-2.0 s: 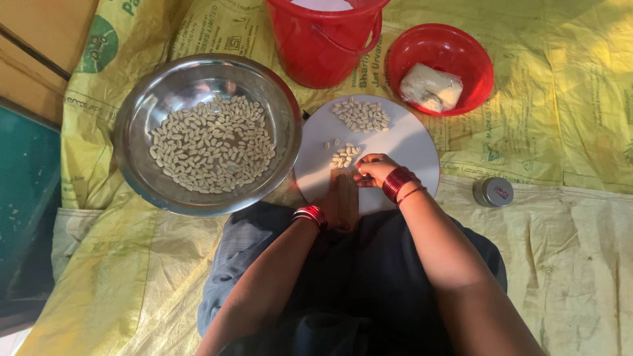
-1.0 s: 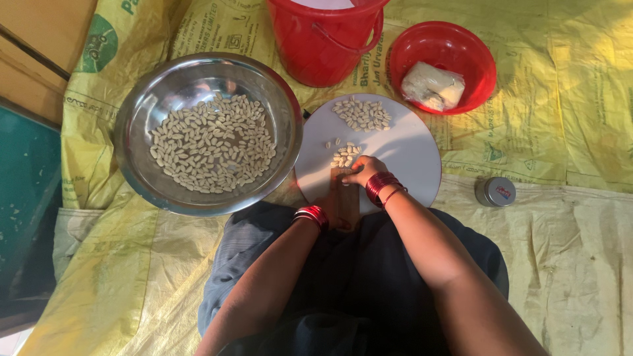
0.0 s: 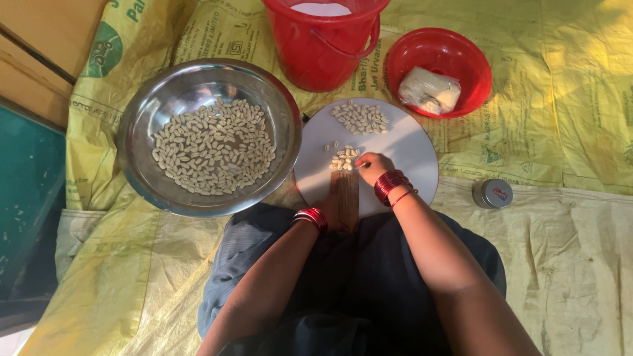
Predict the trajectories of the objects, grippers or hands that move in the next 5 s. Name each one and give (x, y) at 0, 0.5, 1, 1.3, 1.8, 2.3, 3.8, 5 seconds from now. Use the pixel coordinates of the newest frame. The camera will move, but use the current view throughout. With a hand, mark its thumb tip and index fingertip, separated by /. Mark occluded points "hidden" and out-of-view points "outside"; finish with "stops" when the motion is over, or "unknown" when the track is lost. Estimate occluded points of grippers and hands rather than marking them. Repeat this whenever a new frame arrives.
ridged wooden board: (344, 202) (345, 201) (347, 200) (347, 200) (347, 200) (346, 201) (351, 200) (371, 217)
bunch of small shaped dough pieces: (344, 159) (344, 159) (344, 159) (344, 159) (344, 159) (344, 159) (353, 153) (376, 141)
left hand: (349, 232)/(334, 178) (350, 230)/(334, 177) (351, 228)/(338, 176) (351, 229)/(336, 175) (351, 229)/(335, 175) (349, 231)/(334, 177) (346, 216)/(339, 180) (345, 188)/(339, 181)
right hand: (362, 167)/(359, 164) (349, 185)/(349, 178) (349, 191)/(348, 185) (352, 188)/(348, 182) (348, 188)/(358, 170) (349, 174)/(354, 173) (376, 160)/(368, 158) (410, 189)/(393, 188)

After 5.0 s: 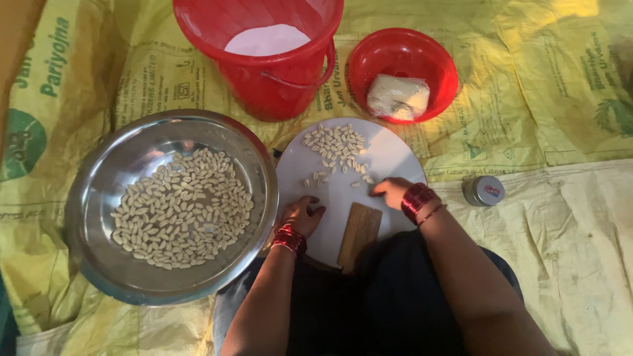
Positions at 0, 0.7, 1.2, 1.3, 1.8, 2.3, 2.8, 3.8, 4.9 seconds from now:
left hand: (324, 210)/(316, 201) (330, 213)/(322, 204) (333, 215)/(326, 206) (334, 216)/(326, 207) (338, 216)/(330, 207) (340, 219)/(332, 209) (340, 217)/(333, 207) (326, 206)/(314, 187) (304, 182)/(302, 181)
right hand: (388, 194)/(371, 195) (402, 181)/(391, 173) (389, 171)/(393, 145) (386, 170)/(389, 141) (381, 161)/(382, 132) (378, 156)/(377, 126) (383, 158)/(375, 139) (338, 187)/(319, 181) (308, 186)/(305, 167)

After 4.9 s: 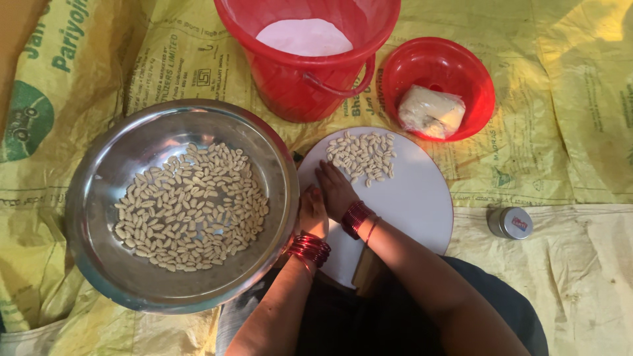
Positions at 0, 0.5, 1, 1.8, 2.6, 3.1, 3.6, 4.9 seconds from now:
dough in clear plastic bag: (431, 112) (431, 112) (431, 112) (431, 112) (431, 112) (431, 112) (426, 105) (374, 250)
left hand: (317, 189)/(312, 185) (320, 187)/(319, 184) (323, 192)/(327, 194) (332, 197)/(334, 197) (334, 198)/(335, 199) (337, 198)/(339, 198) (341, 204)/(339, 200) (313, 197)/(341, 205)
right hand: (319, 192)/(317, 171) (336, 201)/(330, 190) (387, 201)/(377, 194) (404, 182)/(396, 169) (384, 191)/(372, 183) (409, 172)/(404, 167) (404, 129)/(417, 117) (403, 194)/(386, 196)

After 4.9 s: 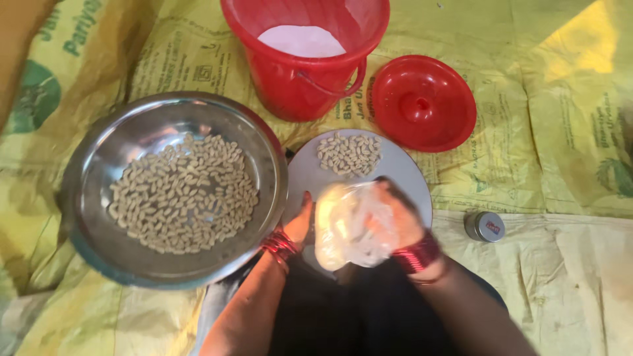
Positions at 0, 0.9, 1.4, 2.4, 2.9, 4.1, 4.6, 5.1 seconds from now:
dough in clear plastic bag: (352, 223) (352, 242) (345, 242) (331, 234) (335, 231) (330, 238) (337, 244) (334, 235)
left hand: (308, 193)/(334, 204) (332, 233)/(301, 193) (320, 231)/(328, 205) (356, 260)/(358, 254) (325, 237)/(324, 228) (336, 268)/(326, 207) (330, 262)/(322, 205) (330, 260)/(315, 201)
right hand: (387, 189)/(372, 190) (371, 215)/(383, 223) (367, 218)/(356, 220) (342, 220)/(343, 210) (341, 223)/(342, 192) (342, 219)/(333, 201) (348, 235)/(334, 207) (341, 220)/(319, 199)

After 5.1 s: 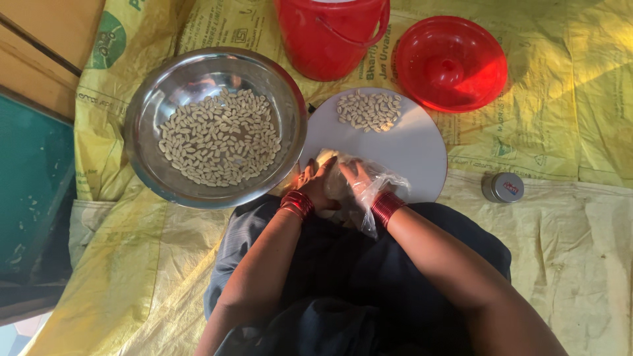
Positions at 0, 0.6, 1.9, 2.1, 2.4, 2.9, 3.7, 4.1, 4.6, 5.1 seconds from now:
small lump of dough: hidden hidden hidden hidden hidden hidden (375, 228) (444, 184) (394, 159) (394, 159)
left hand: (340, 209)/(331, 156) (339, 207)/(334, 158) (340, 206)/(329, 154) (345, 204)/(341, 154) (330, 186)/(337, 159) (326, 187)/(335, 157) (339, 198)/(336, 157) (326, 194)/(313, 145) (359, 220)/(341, 208) (346, 200)/(341, 199)
right hand: (360, 185)/(341, 164) (355, 180)/(347, 163) (356, 188)/(341, 167) (344, 176)/(346, 165) (340, 182)/(339, 176) (345, 205)/(344, 201) (374, 239)/(365, 230) (446, 205)/(454, 156) (415, 155)/(411, 147) (382, 235)/(368, 237)

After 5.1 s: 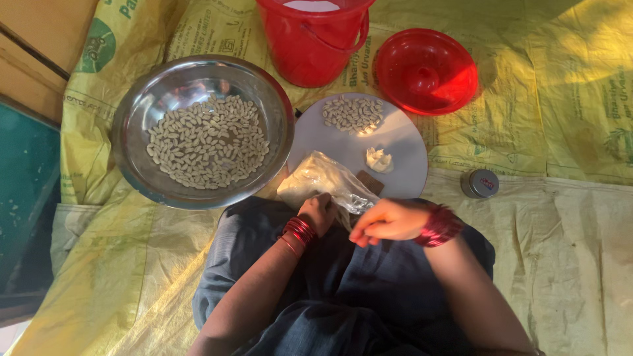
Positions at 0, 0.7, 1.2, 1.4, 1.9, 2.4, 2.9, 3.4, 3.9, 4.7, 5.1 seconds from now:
dough in clear plastic bag: (322, 184) (328, 176) (317, 182) (315, 183) (316, 178) (317, 176) (335, 157) (420, 84) (419, 99) (417, 91) (417, 91)
small lump of dough: (379, 159) (379, 159) (379, 159) (379, 159) (379, 159) (379, 159) (379, 159) (379, 159) (379, 159) (369, 170) (332, 177)
left hand: (335, 204)/(330, 203) (305, 187)/(308, 195) (348, 216)/(349, 186) (347, 207)/(348, 181) (320, 183)/(308, 169) (301, 172)/(293, 167) (291, 164)/(304, 163) (308, 171)/(313, 173) (312, 172)/(313, 175) (299, 178)/(298, 182) (295, 169)/(319, 166)
right hand: (369, 234)/(356, 237) (364, 183)/(366, 178) (360, 187)/(355, 179) (355, 186)/(354, 179) (338, 222)/(321, 196) (332, 202)/(326, 197) (355, 165)/(353, 153) (451, 92)/(445, 86) (431, 125)/(428, 126) (367, 180)/(372, 168) (344, 179)/(339, 166)

